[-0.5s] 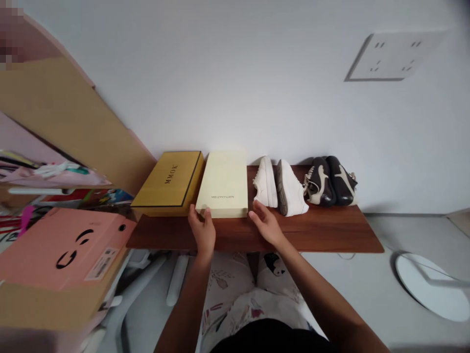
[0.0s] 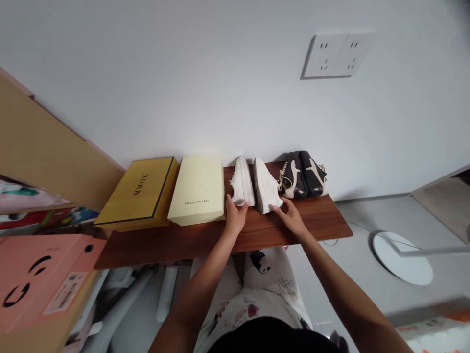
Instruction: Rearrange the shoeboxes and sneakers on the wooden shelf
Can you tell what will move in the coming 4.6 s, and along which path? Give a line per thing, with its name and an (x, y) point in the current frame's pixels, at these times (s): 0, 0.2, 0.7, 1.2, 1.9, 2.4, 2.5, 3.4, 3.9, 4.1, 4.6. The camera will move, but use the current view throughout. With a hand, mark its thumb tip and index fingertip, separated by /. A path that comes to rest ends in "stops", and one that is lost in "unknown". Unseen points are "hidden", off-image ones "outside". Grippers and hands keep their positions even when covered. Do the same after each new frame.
left hand: (247, 203)/(232, 194) (248, 197)/(239, 194) (251, 196)/(243, 188) (249, 201)/(248, 193) (251, 195)/(250, 189) (299, 195)/(291, 188) (301, 195)/(294, 191) (301, 193)/(299, 188) (301, 192)/(301, 188) (301, 190)/(302, 186) (257, 211)/(258, 198)
right hand: (275, 208)/(279, 200) (268, 206)/(270, 201) (263, 200)/(269, 197) (258, 201)/(259, 194) (259, 198)/(259, 190) (313, 185)/(317, 187) (313, 184)/(315, 186) (306, 192)/(309, 186) (307, 191)/(306, 189) (309, 189)/(308, 188) (264, 209)/(262, 201)

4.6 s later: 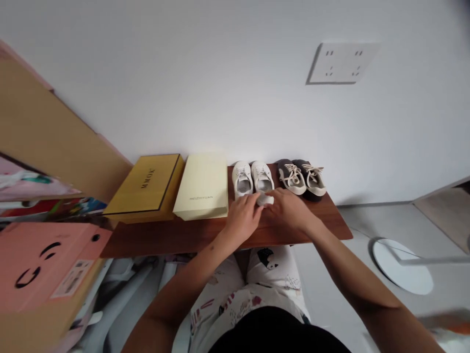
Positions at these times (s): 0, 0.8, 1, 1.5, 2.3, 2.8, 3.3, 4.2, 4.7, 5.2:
yellow MMOK shoebox: (147, 186) (119, 186) (137, 187) (151, 189) stops
white sneaker: (263, 180) (263, 180) (263, 180) (263, 180) (262, 182) (270, 181) (271, 185) stops
black sneaker with cream stripe: (311, 179) (311, 179) (311, 179) (311, 179) (311, 179) (311, 179) (311, 179) (320, 174) (314, 176) (314, 179)
left hand: (259, 208)/(260, 196) (134, 210)/(119, 210) (151, 222)/(149, 219) (163, 224)/(163, 225) (248, 200)/(247, 192) (244, 191)/(243, 191) (248, 202)/(240, 193) (298, 183)/(298, 182) (301, 189)/(290, 174) (289, 207)/(284, 189)
right hand: (266, 207)/(265, 199) (188, 209)/(199, 200) (185, 219)/(182, 214) (199, 223)/(195, 222) (259, 199)/(262, 191) (278, 196)/(278, 197) (287, 206)/(292, 200) (337, 187)/(338, 186) (329, 187)/(331, 187) (326, 205)/(325, 201)

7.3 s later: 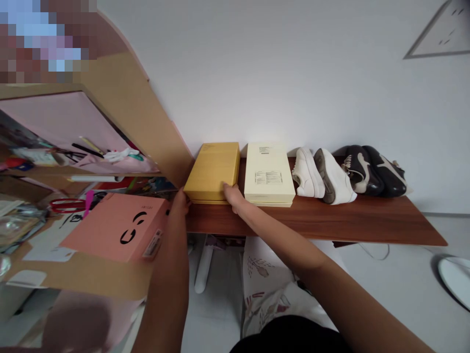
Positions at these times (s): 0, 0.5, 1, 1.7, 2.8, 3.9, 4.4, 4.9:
cream shoebox: (269, 174) (269, 174) (269, 174) (269, 174) (269, 174) (268, 173) (261, 167) (263, 166)
right hand: (222, 182)/(228, 182) (221, 189)/(229, 184) (212, 177)/(218, 173) (222, 179)/(235, 166) (226, 183)/(237, 184) (293, 187)/(287, 182) (285, 188)/(280, 183) unknown

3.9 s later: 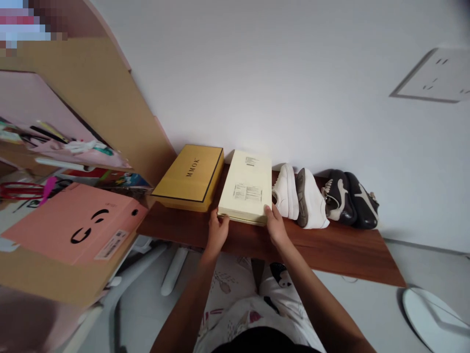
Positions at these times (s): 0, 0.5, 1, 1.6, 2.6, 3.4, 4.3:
cream shoebox: (247, 186) (239, 180) (240, 180) (252, 180) (243, 183) stops
white sneaker: (311, 201) (311, 201) (311, 201) (311, 201) (311, 201) (312, 198) (309, 191)
left hand: (227, 216)/(222, 209) (225, 207)/(215, 192) (234, 211)/(219, 191) (224, 207)/(229, 207) (224, 201)/(219, 199) (290, 211)/(272, 197) (290, 208)/(290, 201)

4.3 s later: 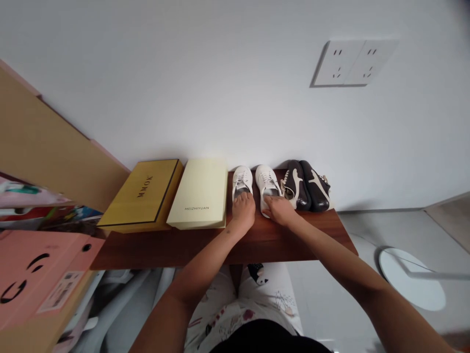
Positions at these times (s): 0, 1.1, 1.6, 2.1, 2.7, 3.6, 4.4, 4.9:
left hand: (251, 208)/(250, 201) (306, 207)/(294, 193) (307, 209)/(303, 198) (304, 203)/(303, 200) (276, 242)/(278, 228) unknown
right hand: (263, 211)/(266, 207) (319, 198)/(325, 197) (313, 203)/(319, 199) (310, 203)/(313, 201) (306, 215)/(308, 208) (183, 235)/(195, 228) (190, 235)/(185, 234) (238, 234)/(238, 225)

